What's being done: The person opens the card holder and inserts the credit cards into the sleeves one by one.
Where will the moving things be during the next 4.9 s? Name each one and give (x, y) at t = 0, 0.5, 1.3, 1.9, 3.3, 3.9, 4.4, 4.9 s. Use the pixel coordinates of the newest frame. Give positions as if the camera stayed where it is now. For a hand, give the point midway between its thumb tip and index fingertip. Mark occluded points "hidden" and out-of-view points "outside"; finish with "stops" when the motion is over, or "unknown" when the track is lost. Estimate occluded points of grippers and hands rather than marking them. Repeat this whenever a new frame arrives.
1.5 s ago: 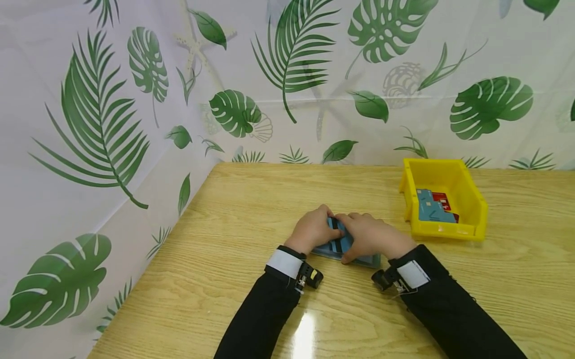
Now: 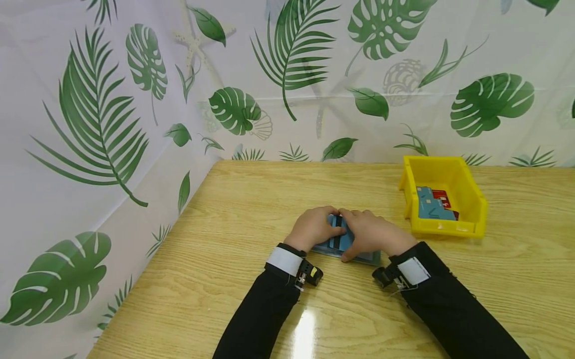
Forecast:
gray-green card holder: (346, 249) (346, 246) (348, 245) (347, 244) (343, 237) stops
teal card with black stripe: (340, 232) (344, 234) (337, 232) (345, 233) (325, 231) (326, 233) hidden hidden
left hand: (347, 216) (346, 217) (341, 213) (353, 215) (330, 216) (329, 211) (332, 205) (334, 207)
right hand: (344, 229) (349, 229) (354, 231) (354, 230) (352, 221) (340, 207) (334, 218) (339, 217)

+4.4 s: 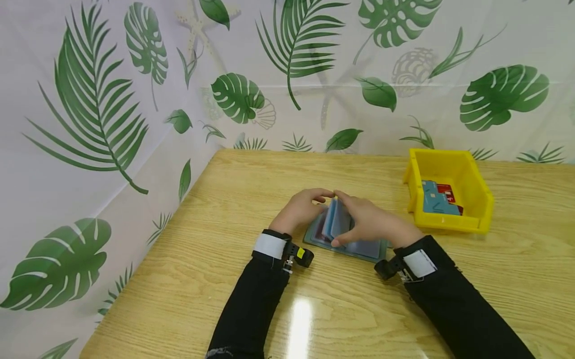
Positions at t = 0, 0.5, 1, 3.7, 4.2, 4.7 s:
teal VIP card: (436, 201) (436, 201) (436, 201) hidden (372, 210) (365, 224)

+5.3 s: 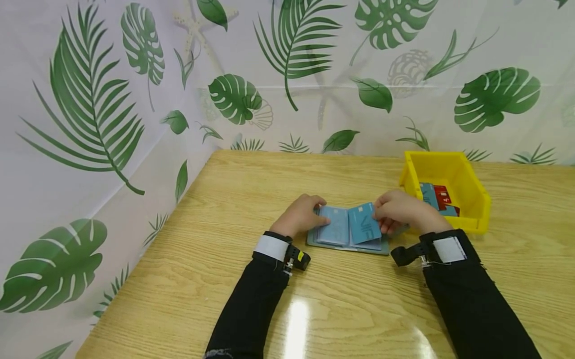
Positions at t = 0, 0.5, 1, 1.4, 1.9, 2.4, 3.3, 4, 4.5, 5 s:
teal VIP card: (364, 223) (366, 227) (367, 223) (365, 225) (367, 222) (362, 225) (335, 225) (335, 227) hidden hidden
left hand: (334, 209) (334, 209) (334, 209) (334, 209) (334, 208) (334, 208) (334, 209) (329, 204) (335, 191) (346, 214)
right hand: (375, 215) (375, 218) (376, 213) (375, 215) (375, 211) (370, 215) (351, 213) (372, 210) (355, 208) unknown

